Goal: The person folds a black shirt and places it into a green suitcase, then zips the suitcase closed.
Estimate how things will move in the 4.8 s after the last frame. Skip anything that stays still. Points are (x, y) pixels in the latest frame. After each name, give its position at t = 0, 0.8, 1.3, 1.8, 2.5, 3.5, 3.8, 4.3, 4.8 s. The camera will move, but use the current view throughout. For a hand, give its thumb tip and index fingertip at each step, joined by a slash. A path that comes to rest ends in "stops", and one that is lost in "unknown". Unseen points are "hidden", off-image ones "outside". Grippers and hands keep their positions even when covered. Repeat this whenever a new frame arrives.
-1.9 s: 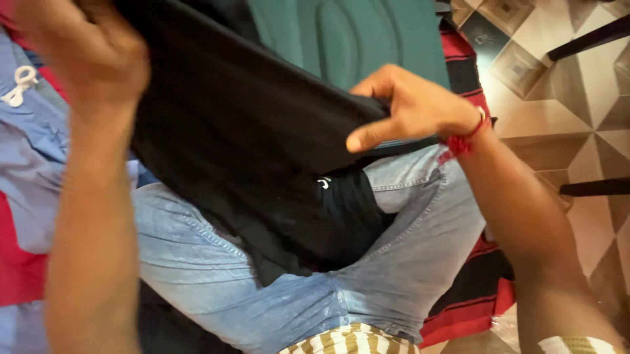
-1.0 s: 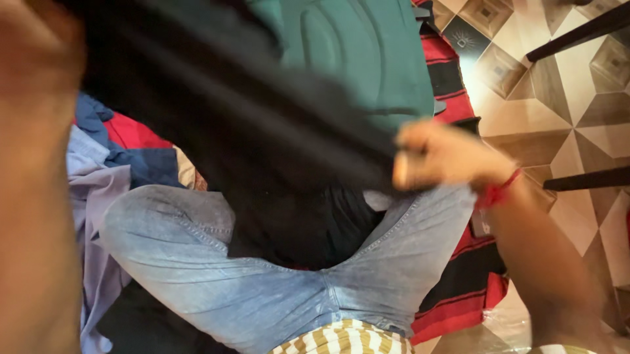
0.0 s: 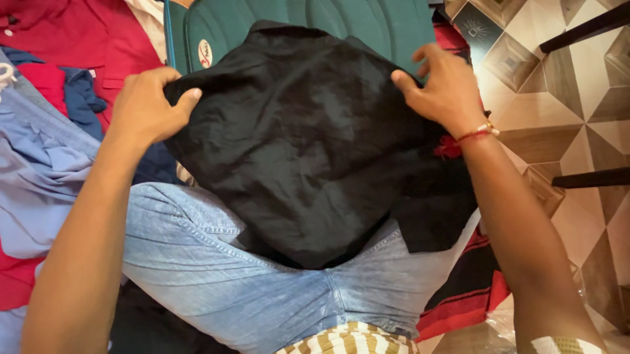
black shirt: (310, 143) (287, 96) (293, 84) (300, 71) (308, 65) (300, 69) (316, 86) (325, 84) (342, 93)
left hand: (193, 95)/(179, 86) (138, 10)/(131, 6) unknown

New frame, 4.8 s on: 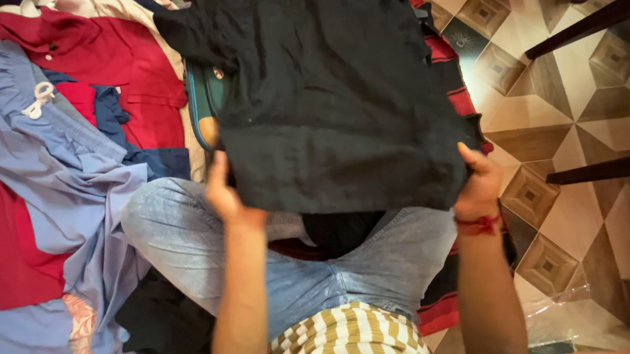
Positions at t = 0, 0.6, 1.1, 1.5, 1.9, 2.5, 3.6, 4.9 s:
black shirt: (330, 93) (316, 111) (318, 112) (300, 132) (303, 134) (283, 140) (272, 144) (305, 138)
left hand: (224, 153)/(232, 136) (152, 189)/(155, 190) (224, 153)/(197, 155) (155, 185)/(122, 195) (183, 187)/(141, 183) (400, 204)/(392, 193) (394, 210)/(395, 191) unknown
right hand: (464, 146)/(447, 135) (449, 185)/(449, 177) (456, 179)/(453, 171) (451, 191)/(447, 176) (442, 194)/(446, 192) (406, 155)/(406, 160) unknown

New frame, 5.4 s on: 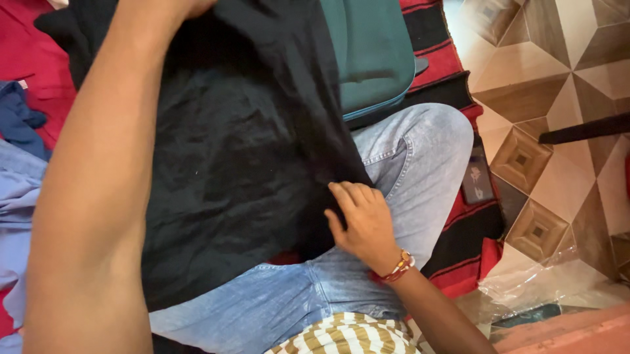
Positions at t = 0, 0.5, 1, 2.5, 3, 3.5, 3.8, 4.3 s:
black shirt: (236, 133) (223, 130) (215, 124) (203, 122) (209, 127) (214, 133) (202, 119) (194, 105)
left hand: (220, 7)/(206, 8) (165, 8)/(146, 6) (124, 7)/(102, 2) (18, 3)/outside (72, 39)/(77, 29) (76, 47)/(49, 33) (76, 62)/(42, 55) (56, 60)/(23, 32)
right hand: (331, 208)/(335, 184) (323, 211)/(333, 189) (323, 204)/(320, 197) unknown

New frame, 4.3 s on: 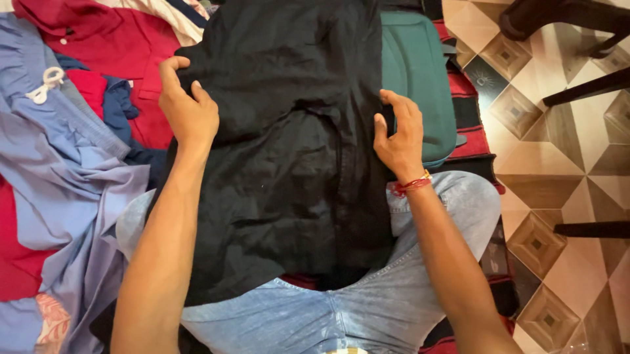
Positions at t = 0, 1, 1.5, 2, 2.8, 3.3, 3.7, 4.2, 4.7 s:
black shirt: (285, 138) (284, 145) (297, 169) (306, 153) (295, 151) (294, 151) (299, 152) (295, 150) (292, 153)
left hand: (195, 85)/(184, 62) (184, 72)/(150, 45) (309, 139)/(310, 97) (296, 186)/(284, 158) (281, 135)/(270, 135) (286, 146)/(266, 152) (285, 166)/(276, 180) (277, 152)/(264, 155) (274, 170)/(262, 174)
right hand: (378, 117)/(384, 90) (323, 155)/(339, 107) (312, 139)/(312, 95) (319, 107)/(326, 79) (301, 45)/(308, 56) (302, 46)/(309, 55) unknown

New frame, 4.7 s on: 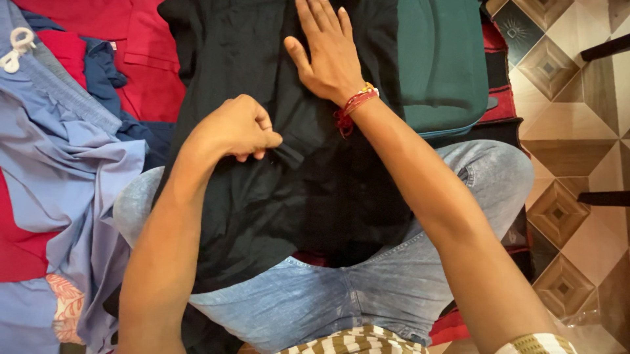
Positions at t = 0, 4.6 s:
black shirt: (293, 123) (317, 108)
left hand: (274, 142)/(260, 147) (285, 263)/(271, 254)
right hand: (288, 40)/outside (423, 23)/(427, 18)

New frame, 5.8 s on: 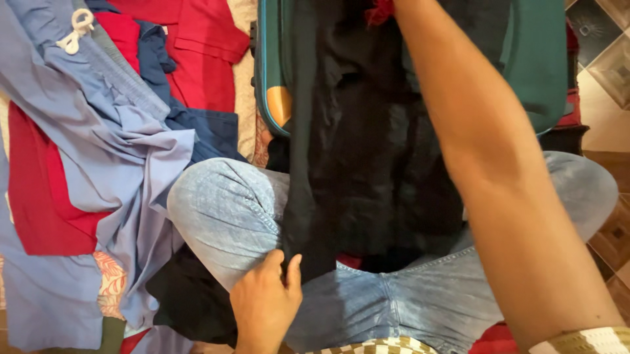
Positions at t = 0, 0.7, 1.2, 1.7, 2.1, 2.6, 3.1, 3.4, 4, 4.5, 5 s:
black shirt: (364, 113) (390, 130) (404, 125) (394, 121) (404, 117) (402, 113) (398, 113) (399, 112) (402, 110) (389, 116) (388, 117)
left hand: (301, 256)/(282, 271) (317, 270)/(282, 282) (356, 283)/(354, 274) (360, 119)/(350, 78) (374, 110)/(358, 61) (386, 81)/(366, 7) (341, 56)/(348, 5) (334, 5)/outside outside outside outside

